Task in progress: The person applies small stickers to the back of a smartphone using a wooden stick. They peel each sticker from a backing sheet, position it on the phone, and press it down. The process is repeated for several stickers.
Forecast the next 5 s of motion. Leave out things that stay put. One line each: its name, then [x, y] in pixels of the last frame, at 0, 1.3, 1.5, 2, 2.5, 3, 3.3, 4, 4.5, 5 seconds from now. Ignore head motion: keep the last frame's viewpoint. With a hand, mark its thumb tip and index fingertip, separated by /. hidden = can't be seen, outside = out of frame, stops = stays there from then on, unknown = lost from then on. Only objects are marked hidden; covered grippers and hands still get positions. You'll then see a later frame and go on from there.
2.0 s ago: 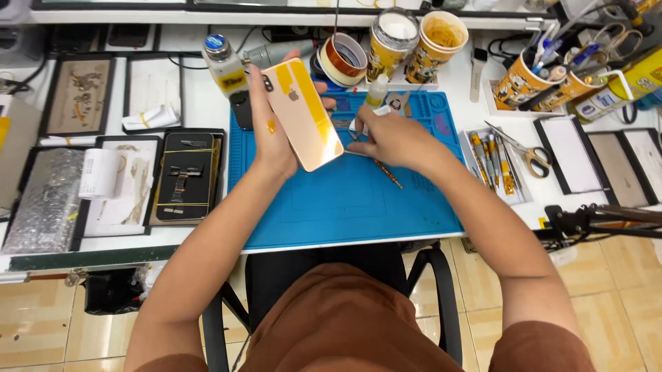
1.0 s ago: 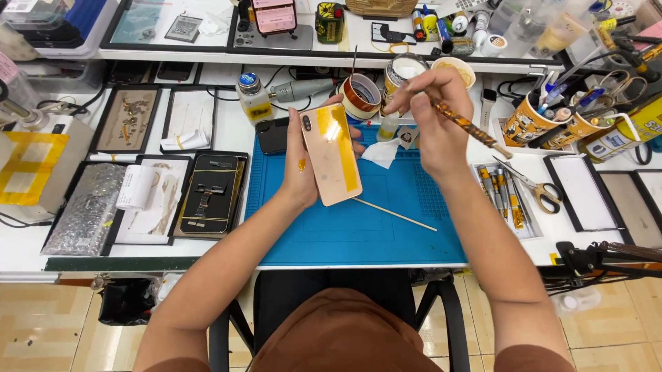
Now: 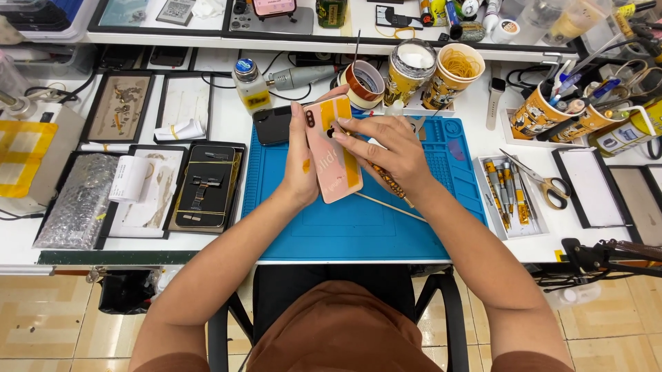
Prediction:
brown patterned craft knife: [381, 173] [369, 178] [370, 179] [370, 178] [368, 173] [377, 161] [379, 159] [368, 194] [370, 198] [373, 177]
left hand: [294, 100]/[345, 83] [290, 100]/[347, 85] [290, 99]/[348, 85] [296, 99]/[351, 90] [296, 100]/[351, 97] [298, 98]/[353, 93] [297, 99]/[351, 93] [296, 102]/[353, 98] [291, 99]/[344, 91] [293, 96]/[341, 85]
right hand: [350, 147]/[337, 136] [342, 155]/[328, 142] [342, 153]/[330, 141] [342, 154]/[330, 143] [339, 154]/[330, 144] [348, 149]/[341, 143] [344, 141]/[334, 133] [337, 172]/[327, 168] [331, 175]/[322, 169] [344, 150]/[332, 140]

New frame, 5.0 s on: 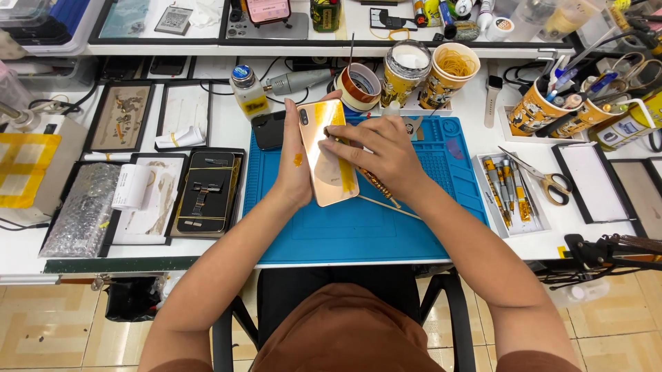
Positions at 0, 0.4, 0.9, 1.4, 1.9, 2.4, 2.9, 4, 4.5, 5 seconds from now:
gold smartphone with yellow tape: [328, 153] [329, 153] [332, 157] [326, 153] [331, 159] [324, 156] [322, 155] [331, 156] [336, 171] [340, 191]
brown patterned craft knife: [369, 178] [371, 175] [371, 177] [370, 176] [370, 201] [358, 208] [361, 209] [385, 179] [436, 115] [430, 110]
left hand: [287, 101]/[335, 89] [287, 99]/[347, 88] [290, 104]/[352, 94] [283, 99]/[344, 85] [292, 109]/[347, 100] [286, 106]/[342, 97] [282, 105]/[341, 94] [294, 104]/[344, 95] [343, 127]/[351, 122] [352, 163]/[349, 151]
right hand: [340, 153]/[327, 143] [344, 152]/[329, 139] [342, 152]/[329, 136] [339, 153]/[328, 140] [332, 178]/[317, 169] [322, 190]/[306, 184] [320, 193]/[306, 185] [340, 161]/[329, 152] [396, 102]/[373, 121] [388, 100]/[370, 120]

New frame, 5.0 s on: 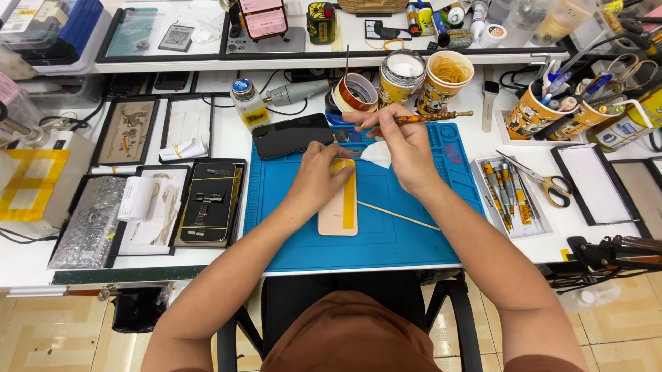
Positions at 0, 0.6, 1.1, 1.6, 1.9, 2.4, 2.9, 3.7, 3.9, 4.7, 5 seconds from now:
brown patterned craft knife: [422, 118] [401, 118] [392, 121] [343, 199] [361, 172] [366, 152] [370, 146] [405, 147] [395, 171] [412, 114] [358, 143]
left hand: [350, 171]/[347, 158] [347, 133]/[343, 120] [330, 122]/[332, 120] [337, 131]/[335, 132] [321, 126]/[315, 119] [313, 122]/[307, 116] [337, 128]/[326, 115] [350, 136]/[346, 118] [351, 136]/[349, 130] [347, 138]/[347, 137] [313, 117]/[312, 117]
right hand: [381, 108]/[365, 129] [376, 112]/[360, 127] [381, 114]/[365, 129] [312, 190]/[340, 183] [323, 169]/[356, 180] [320, 174]/[357, 174] [326, 174]/[360, 171] [355, 134]/[388, 153] [356, 136]/[386, 160] [363, 123]/[387, 147] [347, 166]/[377, 171]

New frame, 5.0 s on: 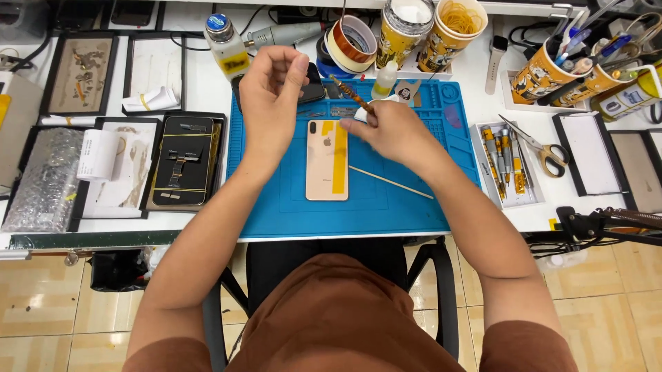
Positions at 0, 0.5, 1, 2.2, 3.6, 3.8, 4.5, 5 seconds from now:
gold smartphone with yellow tape: [327, 160] [321, 160] [317, 156] [330, 105] [325, 111] [326, 113] [332, 125] [326, 156]
brown patterned craft knife: [355, 97] [335, 110] [331, 107] [379, 131] [375, 139] [373, 139] [395, 117] [391, 121]
left hand: [305, 60]/[303, 61] [318, 71]/[321, 61] [282, 49]/[289, 49] [334, 81]/[297, 77] [318, 91]/[295, 85] [321, 93]/[298, 88] [331, 105]/[314, 89] [316, 95]/[315, 96]
right hand: [341, 123]/[374, 131] [323, 152]/[347, 138] [309, 158]/[339, 139] [338, 101]/[332, 86] [336, 97]/[328, 96] [336, 99]/[326, 95] [350, 87]/[341, 78] [340, 94]/[335, 85]

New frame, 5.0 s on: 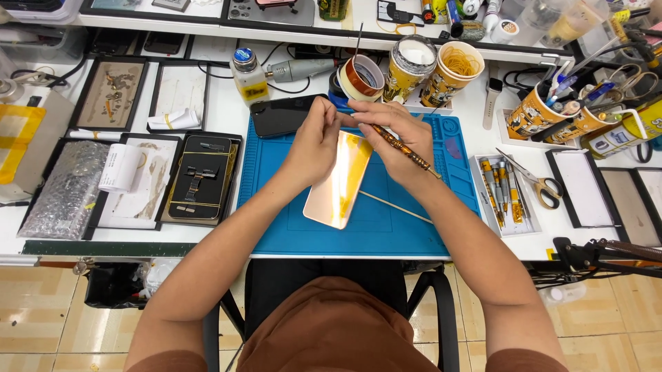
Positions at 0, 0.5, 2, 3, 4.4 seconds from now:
gold smartphone with yellow tape: [338, 178] [325, 180] stops
brown patterned craft knife: [401, 148] [404, 130] [440, 111] [384, 125] [383, 103]
left hand: [333, 122]/[333, 123] [327, 144]/[328, 133] [345, 101]/[343, 92] [476, 317]/[462, 300] [438, 335]/[440, 309]
right hand: [357, 122]/[353, 114] [356, 118]/[350, 109] [425, 85]/[401, 137] [370, 106]/[369, 131] [391, 105]/[390, 86]

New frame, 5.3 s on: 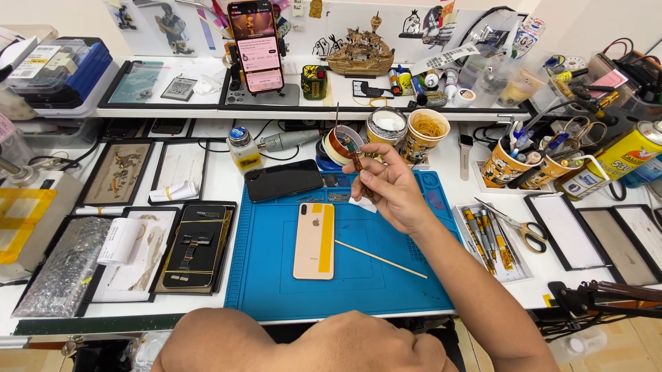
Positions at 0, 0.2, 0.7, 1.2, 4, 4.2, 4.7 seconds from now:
brown patterned craft knife: [360, 169] [361, 169] [361, 165] [372, 167] [366, 162] [377, 176] [357, 212]
right hand: [362, 176]/[362, 152] [363, 175]/[363, 151] [364, 176]/[366, 148] [374, 165]/[372, 143] [375, 184]/[356, 145] [369, 192]/[348, 176] [359, 250]/[372, 226]

